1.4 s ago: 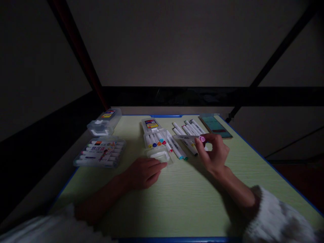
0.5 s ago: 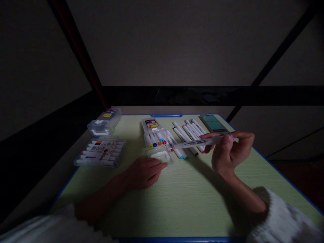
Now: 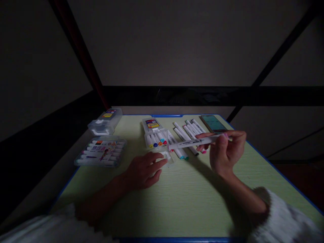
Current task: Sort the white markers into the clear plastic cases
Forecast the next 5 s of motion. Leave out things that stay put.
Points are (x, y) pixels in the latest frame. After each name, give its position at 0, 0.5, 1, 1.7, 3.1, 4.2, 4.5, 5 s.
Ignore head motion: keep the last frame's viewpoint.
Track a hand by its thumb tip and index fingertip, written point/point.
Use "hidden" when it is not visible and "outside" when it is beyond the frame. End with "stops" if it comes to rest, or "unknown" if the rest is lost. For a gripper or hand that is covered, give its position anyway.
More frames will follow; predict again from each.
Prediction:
white marker with pink ends: (198, 142) (192, 142) (190, 142) (183, 143) (173, 152) (172, 155) stops
left hand: (159, 169)/(167, 162) (160, 172)/(173, 163) (160, 172)/(172, 156) (160, 168)/(166, 147) (160, 168)/(166, 147) (160, 168)/(167, 149) (161, 168)/(167, 148) (160, 170)/(166, 147)
right hand: (222, 136)/(226, 140) (218, 135)/(218, 138) (213, 136)/(213, 140) (190, 146)/(190, 143) (179, 160)/(168, 151) (175, 163)/(168, 153) (175, 162)/(169, 153) (173, 163)/(174, 157)

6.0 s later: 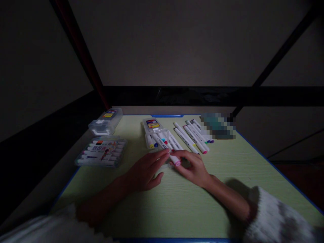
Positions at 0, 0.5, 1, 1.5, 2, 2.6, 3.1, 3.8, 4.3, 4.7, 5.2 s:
white marker with pink ends: (171, 155) (169, 154) (169, 152) (167, 150) (163, 147) (163, 147) (161, 146) (161, 145) stops
left hand: (161, 172)/(171, 154) (160, 169)/(170, 153) (160, 168)/(170, 152) (159, 165)/(168, 153) (158, 163)/(165, 150) (158, 163)/(165, 149) (158, 162)/(165, 148) (158, 162)/(166, 147) (157, 163)/(166, 150) (157, 162)/(166, 148) (157, 162)/(166, 147)
right hand: (173, 162)/(169, 157) (173, 162)/(169, 156) (173, 162)/(176, 160) (172, 163)/(174, 164) (171, 162)/(168, 160) (171, 162)/(168, 161) (170, 162)/(166, 158) (170, 163)/(165, 158) (170, 163)/(165, 160) (170, 163)/(163, 157) (169, 163)/(161, 155)

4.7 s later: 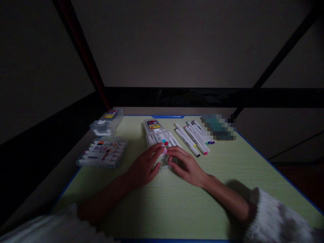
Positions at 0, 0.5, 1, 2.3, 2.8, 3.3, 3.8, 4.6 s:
white marker with pink ends: (161, 144) (161, 143) (161, 143) (159, 140) (159, 139) (158, 138) stops
left hand: (158, 163)/(167, 148) (158, 163)/(167, 148) (158, 163)/(166, 149) (158, 162)/(165, 145) (158, 162)/(163, 143) (157, 160)/(162, 143) (156, 159)/(163, 143) (156, 158)/(161, 141)
right hand: (171, 163)/(164, 157) (170, 164)/(162, 155) (169, 164)/(162, 155) (168, 164)/(161, 151) (168, 164)/(160, 150) (168, 164)/(160, 147) stops

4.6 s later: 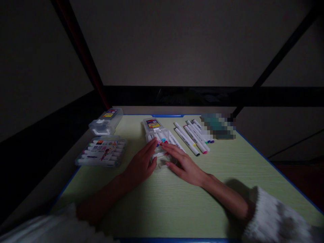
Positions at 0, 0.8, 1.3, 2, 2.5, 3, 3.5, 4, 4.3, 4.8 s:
left hand: (155, 157)/(160, 140) (155, 157)/(161, 140) (156, 157)/(160, 140) (155, 157)/(162, 146) (157, 159)/(162, 157) (158, 160)/(161, 162) stops
right hand: (167, 164)/(160, 146) (167, 164)/(159, 146) (167, 164)/(159, 148) (168, 164)/(160, 152) (168, 164)/(161, 156) (168, 165)/(162, 160) (175, 156)/(171, 157) (178, 150)/(175, 152) (182, 148)/(179, 148) (204, 136)/(202, 132)

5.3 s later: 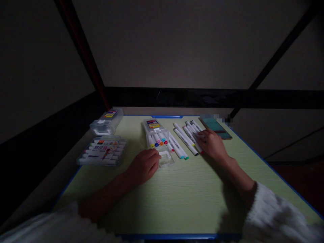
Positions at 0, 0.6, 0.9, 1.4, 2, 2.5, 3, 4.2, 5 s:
white marker with green ends: (179, 147) (179, 147) (179, 147) (179, 146) (179, 144) (180, 142) (181, 141) (181, 140) (185, 135)
right hand: (200, 138)/(198, 135) (182, 148)/(183, 145) (181, 150)/(184, 149) (183, 152)/(185, 151) (183, 150)/(185, 150) (184, 147)/(187, 148) (185, 144)/(188, 145) (183, 145)/(184, 145) (190, 136)/(192, 136)

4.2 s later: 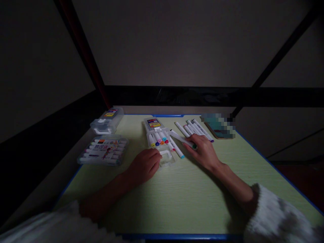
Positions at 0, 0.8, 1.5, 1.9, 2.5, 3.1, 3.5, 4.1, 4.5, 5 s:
white marker with green ends: (182, 140) (186, 134) (195, 135) (195, 135) (190, 138) (186, 139) (184, 138) (182, 137) (179, 136) (177, 137)
left hand: (159, 159)/(161, 162) (159, 160)/(162, 162) (159, 160)/(162, 161) (158, 159)/(163, 157) (157, 161)/(166, 156) (158, 161)/(168, 152) (157, 158)/(166, 148) (156, 157)/(164, 145) stops
right hand: (184, 144)/(185, 144) (191, 136)/(193, 135) (206, 128)/(204, 132) (209, 127)/(204, 131) (205, 128)/(200, 131) (205, 129)/(196, 133) (204, 131)/(195, 133) (200, 132)/(194, 132) (197, 134)/(191, 133) (194, 136)/(188, 134)

